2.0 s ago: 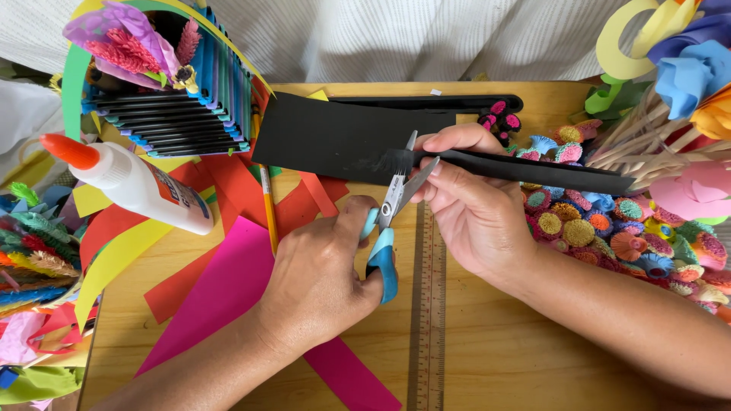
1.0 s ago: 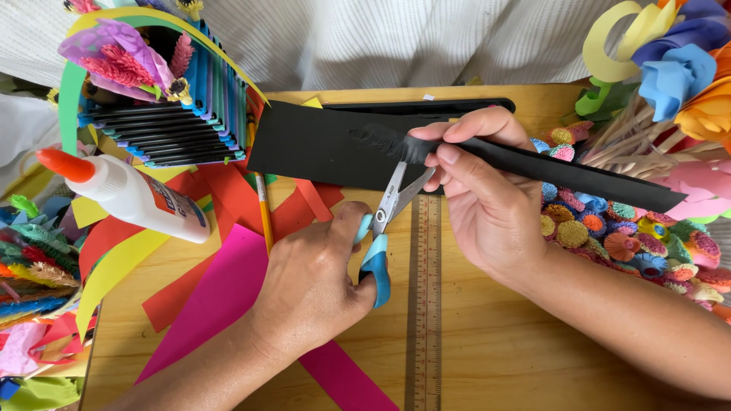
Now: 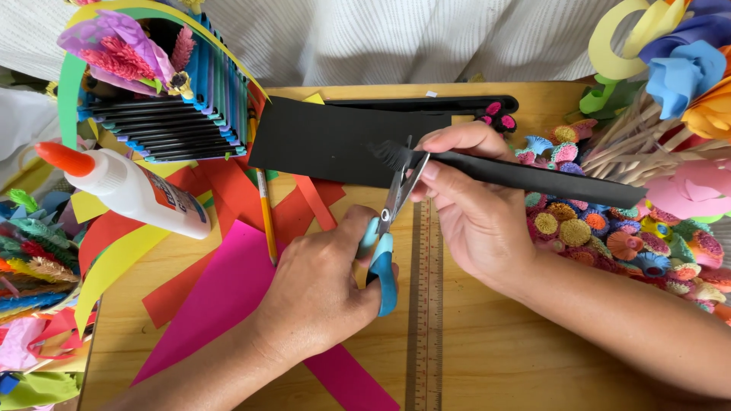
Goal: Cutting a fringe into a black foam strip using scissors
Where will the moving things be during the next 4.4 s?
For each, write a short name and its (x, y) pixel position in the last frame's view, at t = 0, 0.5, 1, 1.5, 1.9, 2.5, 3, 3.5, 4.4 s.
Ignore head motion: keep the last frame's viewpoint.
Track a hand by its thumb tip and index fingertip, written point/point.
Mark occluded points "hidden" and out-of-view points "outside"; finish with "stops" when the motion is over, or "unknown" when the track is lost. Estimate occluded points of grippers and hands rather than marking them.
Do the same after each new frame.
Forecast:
narrow black foam strip: (511, 174) (487, 175) (486, 178) (489, 178) (491, 176) (494, 175) (491, 167) stops
left hand: (378, 271)/(376, 240) (385, 273)/(377, 245) (389, 271)/(382, 241) (386, 269)/(376, 247) (384, 267)/(376, 250) (368, 272)/(373, 246) (369, 277)/(374, 245) (365, 273)/(369, 237) (401, 285)/(391, 263)
right hand: (426, 170)/(434, 151) (412, 177)/(424, 157) (408, 180)/(418, 160) (409, 179)/(421, 160) (410, 177)/(420, 156) (415, 175)/(425, 156) (420, 169)/(431, 151) stops

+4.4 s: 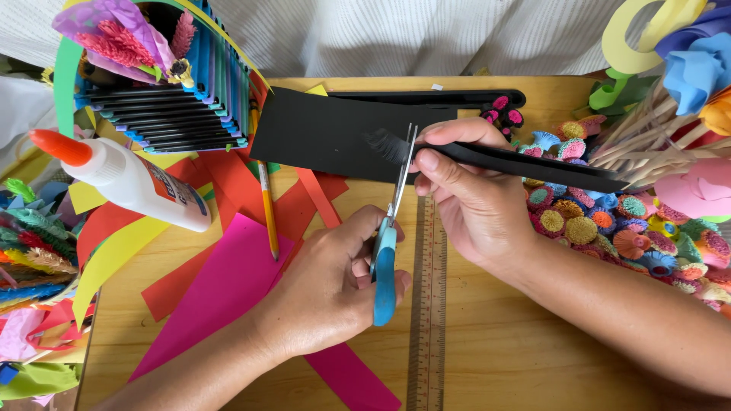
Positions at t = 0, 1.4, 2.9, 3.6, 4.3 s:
narrow black foam strip: (503, 161) (490, 164) (514, 150) (503, 159) (492, 166)
left hand: (404, 281)/(395, 259) (370, 273)/(373, 235) (368, 272)/(367, 249) (369, 277)/(375, 237) (368, 271)/(370, 236)
right hand: (425, 160)/(435, 141) (418, 174)/(434, 152) (444, 145)/(454, 128) (434, 162)/(445, 144) (425, 172)/(437, 156)

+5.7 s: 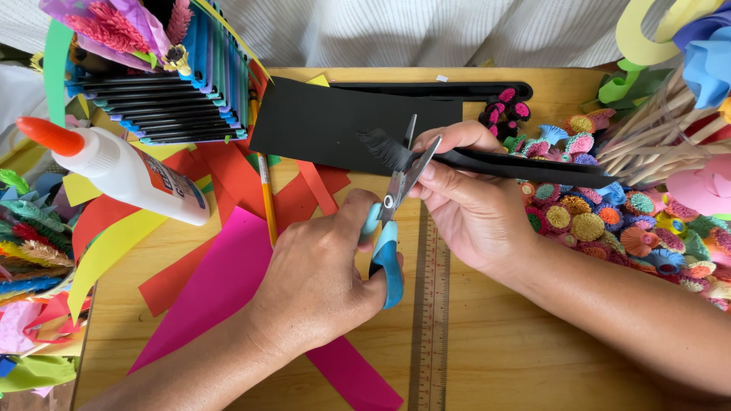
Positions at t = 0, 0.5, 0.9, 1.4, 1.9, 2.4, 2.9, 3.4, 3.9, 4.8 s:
left hand: (375, 264)/(370, 232) (377, 258)/(372, 229) (371, 263)/(374, 225) (367, 270)/(370, 233) (368, 266)/(373, 228) (367, 266)/(372, 226) (365, 266)/(374, 224) stops

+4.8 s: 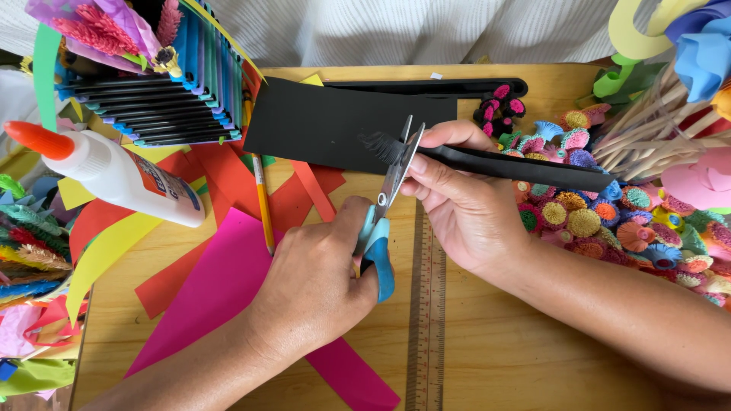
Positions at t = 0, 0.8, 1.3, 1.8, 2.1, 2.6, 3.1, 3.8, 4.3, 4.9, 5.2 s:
left hand: (356, 268)/(366, 231) (354, 268)/(363, 237) (364, 271)/(369, 231) (359, 270)/(367, 238) (361, 268)/(370, 234) (364, 268)/(370, 230) (364, 267)/(370, 228) (366, 264)/(369, 236) (376, 260)/(370, 239) (368, 268)/(374, 237) (365, 264)/(371, 234)
right hand: (413, 162)/(426, 145) (413, 162)/(427, 146) (428, 153)/(433, 135) (420, 161)/(431, 140) (417, 166)/(428, 142) stops

